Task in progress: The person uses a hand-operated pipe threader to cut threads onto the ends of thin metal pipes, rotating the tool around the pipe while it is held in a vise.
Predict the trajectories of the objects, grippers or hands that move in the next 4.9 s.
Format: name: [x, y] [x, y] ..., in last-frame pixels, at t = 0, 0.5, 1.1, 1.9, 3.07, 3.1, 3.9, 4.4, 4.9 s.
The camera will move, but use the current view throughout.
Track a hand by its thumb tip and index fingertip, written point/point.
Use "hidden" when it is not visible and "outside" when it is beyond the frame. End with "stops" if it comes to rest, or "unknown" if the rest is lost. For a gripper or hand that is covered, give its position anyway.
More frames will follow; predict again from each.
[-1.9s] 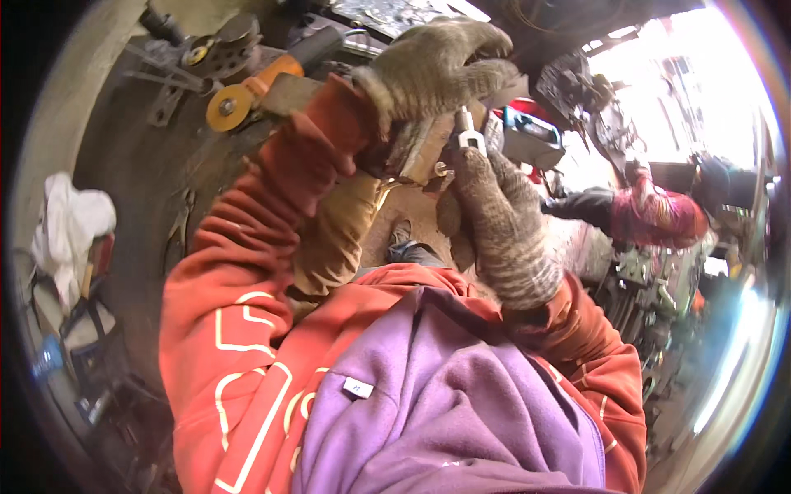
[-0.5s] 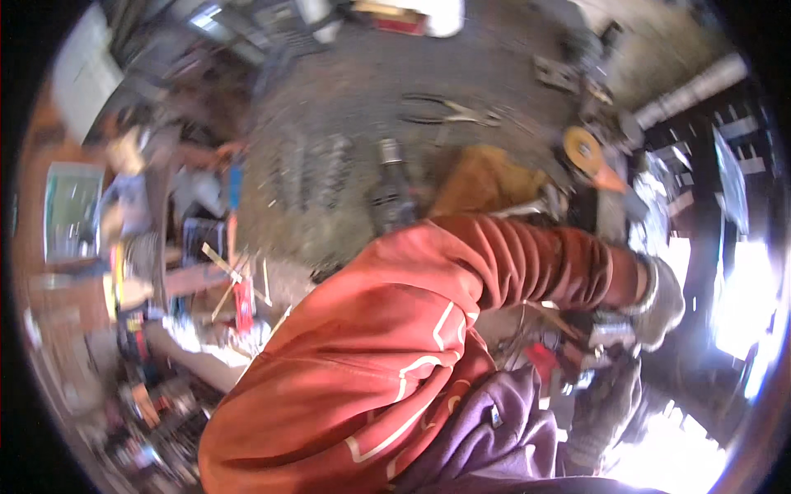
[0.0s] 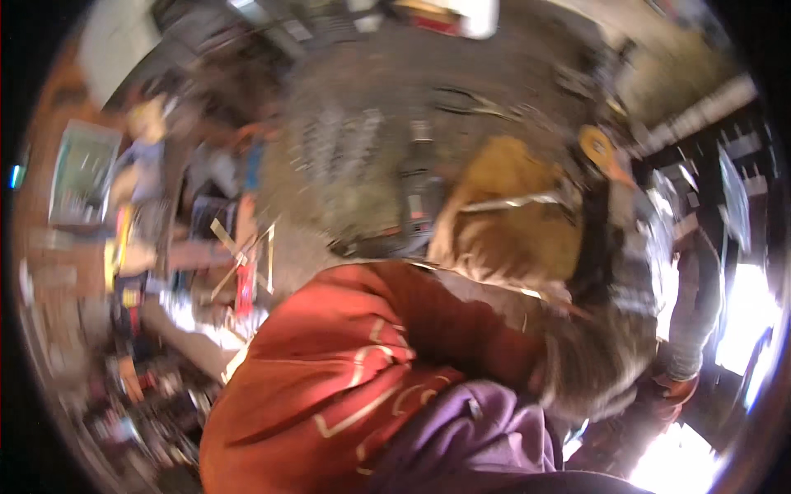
silver tap wrench: hidden hidden hidden [657, 318] [625, 328] [648, 325] [622, 323] [611, 305] [618, 315]
left hand: [621, 399]/[640, 364] [611, 369]/[621, 336] [635, 320]/[645, 304] [618, 392]/[653, 369] [667, 312]/[672, 298] [670, 327]/[674, 312] [550, 406]/[581, 414] [680, 261]/[681, 258] [553, 405]/[561, 398]
right hand: [690, 260]/[698, 235] [664, 255]/[651, 268] [641, 338]/[630, 324] [661, 265]/[665, 244] [625, 355]/[669, 337] [613, 357]/[664, 348] [620, 370]/[619, 329] [566, 326]/[616, 352] [565, 319]/[615, 335]

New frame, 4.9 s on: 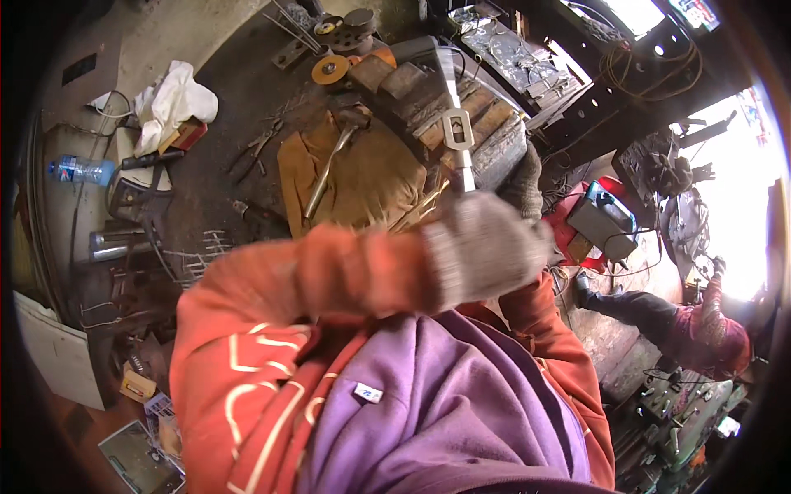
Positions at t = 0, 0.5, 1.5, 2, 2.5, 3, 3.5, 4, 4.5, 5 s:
silver tap wrench: [457, 130] [458, 128] [454, 132] [458, 127] [456, 142] [466, 126] [460, 127] [458, 146] [427, 129] [452, 123]
left hand: [515, 245]/[515, 232] [411, 106]/[412, 76] [424, 85]/[429, 46] [521, 231]/[531, 217] [402, 72]/[405, 55] [518, 282]/[519, 269] [491, 232]/[493, 206] [534, 95]/[538, 91] [534, 142]/[531, 126] [428, 115]/[431, 99]
right hand: [455, 183]/[505, 138] [458, 192]/[520, 145] [464, 192]/[524, 152] [464, 177]/[495, 137] [468, 190]/[520, 154] [466, 172]/[509, 141] [470, 176]/[520, 141] [467, 189]/[514, 152] [470, 181]/[509, 148] [462, 189]/[516, 146]

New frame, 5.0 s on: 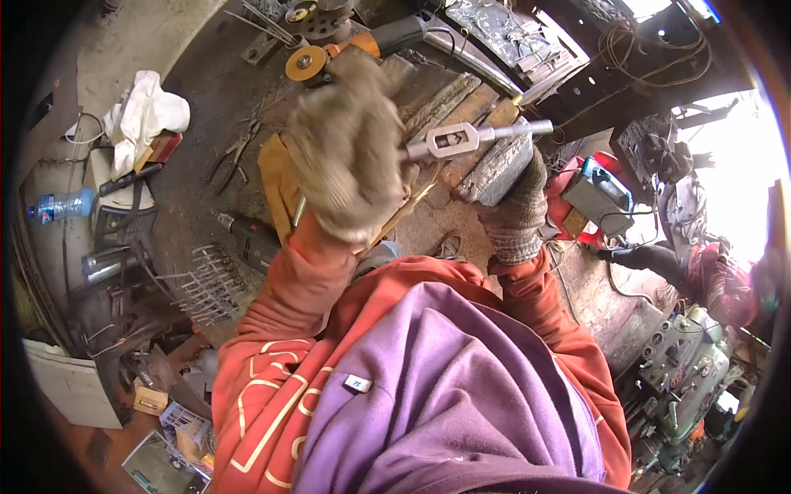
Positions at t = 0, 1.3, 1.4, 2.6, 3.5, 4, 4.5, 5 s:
silver tap wrench: [451, 141] hidden hidden [444, 137] [462, 142] [516, 133] [528, 131] [450, 153]
left hand: [421, 132]/[424, 112] [545, 146]/[555, 135] [516, 248]/[527, 229] [448, 128]/[444, 100] [452, 236]/[448, 219] [497, 141]/[482, 116] [491, 232]/[511, 206] [493, 153]/[499, 131]
right hand: [458, 188]/[517, 141] [459, 183]/[497, 149] [467, 177]/[502, 149] [448, 180]/[518, 136] [448, 177]/[519, 134] [422, 214]/[463, 174] [441, 181]/[428, 151] [412, 184]/[412, 147]

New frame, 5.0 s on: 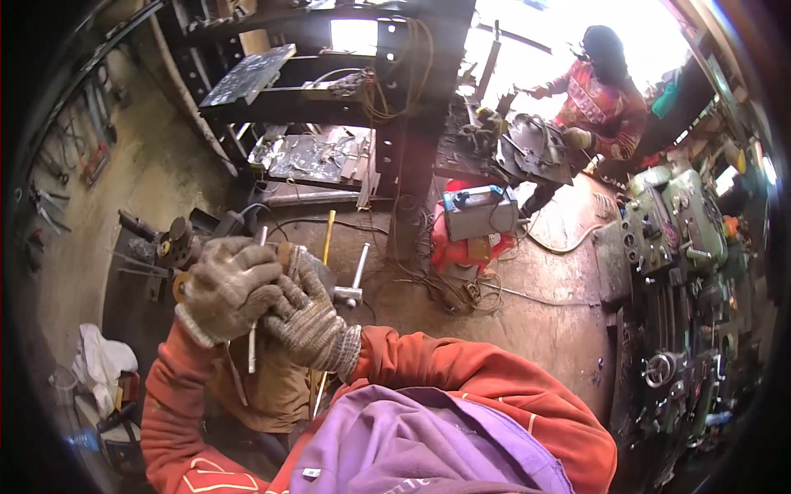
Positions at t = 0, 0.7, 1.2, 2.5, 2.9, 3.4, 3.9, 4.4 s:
silver tap wrench: [256, 309] [282, 281] [263, 301] [259, 305] [266, 292] [281, 298] [279, 254] [263, 288]
left hand: [278, 290]/[275, 274] [274, 321]/[287, 296] [249, 264]/[234, 249] [256, 299]/[256, 268] [242, 288]/[245, 270] [261, 283]/[276, 251] [272, 291]/[276, 261] [237, 271]/[245, 240]
right hand: [277, 338]/[259, 315] [287, 301]/[270, 274] [269, 329]/[249, 299] [266, 342]/[256, 306] [270, 326]/[261, 301] [263, 339]/[255, 316] stops

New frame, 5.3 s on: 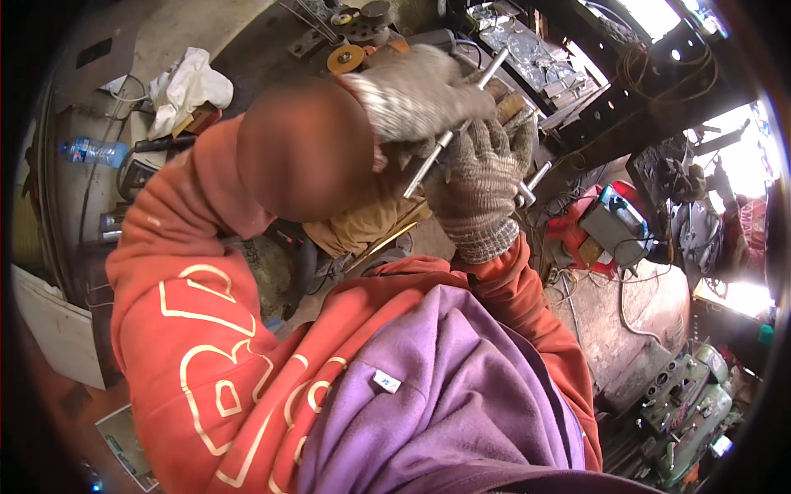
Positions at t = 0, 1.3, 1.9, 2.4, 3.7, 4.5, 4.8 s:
silver tap wrench: [457, 123] [333, 150] [318, 156] stops
brass pipe: hidden [453, 131] [453, 145] [411, 266] [441, 184] [467, 165] [466, 163]
steel vise handle: [535, 182] hidden [506, 221] [525, 190] [519, 194] [512, 256] [488, 251]
left hand: [476, 110]/[460, 113] [338, 142]/[336, 137] [463, 190]/[451, 171] [356, 260]/[365, 277] [435, 222]/[430, 216] [461, 200]/[451, 205] [456, 197]/[450, 201]
right hand: [431, 154]/[442, 111] [437, 182]/[454, 148] [455, 251]/[454, 221] [433, 240]/[426, 249] [518, 194]/[502, 189] [457, 297]/[451, 273] [532, 93]/[554, 76]

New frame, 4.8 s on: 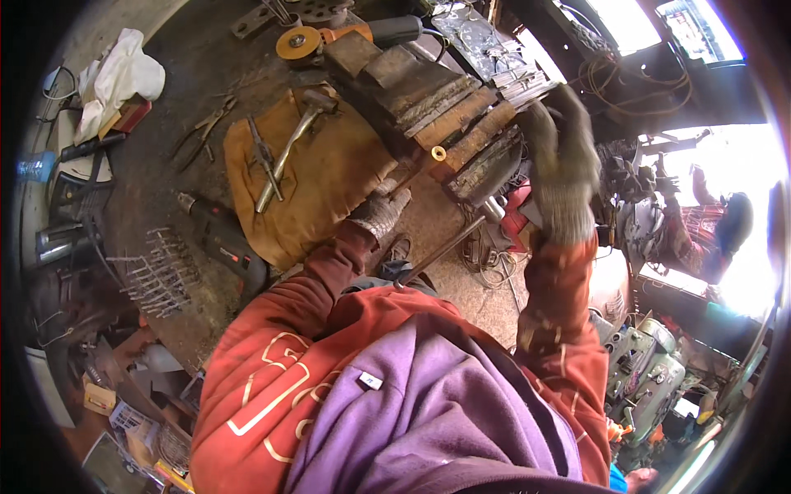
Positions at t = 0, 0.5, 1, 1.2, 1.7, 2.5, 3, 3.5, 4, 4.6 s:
silver tap wrench: [265, 157] [265, 157] [265, 157] [265, 157] [265, 157] [265, 157] [265, 157] [250, 150] [433, 137] [427, 126]
brass pipe: [428, 163] [444, 156] [429, 159] [416, 156] [421, 164] [406, 166] [445, 148] stops
steel vise handle: [442, 249] [446, 249] [440, 264] [514, 188] [468, 260] [524, 186] [510, 192] stops
left hand: [409, 193]/[401, 197] [420, 184]/[414, 181] [406, 177]/[408, 168] [401, 183]/[396, 173] [404, 186]/[403, 177] [397, 179]/[393, 171] [320, 186]/[305, 173] [256, 148]/[257, 144] [457, 123]/[458, 111] [455, 107]/[467, 105]
right hand: [524, 109]/[545, 92] [467, 133]/[496, 105] [426, 266]/[427, 233] [538, 153]/[549, 126] [470, 289]/[452, 250] [597, 132]/[592, 113] [570, 147]/[569, 130] [514, 157]/[523, 120] [482, 116]/[456, 88] [466, 90]/[455, 91]

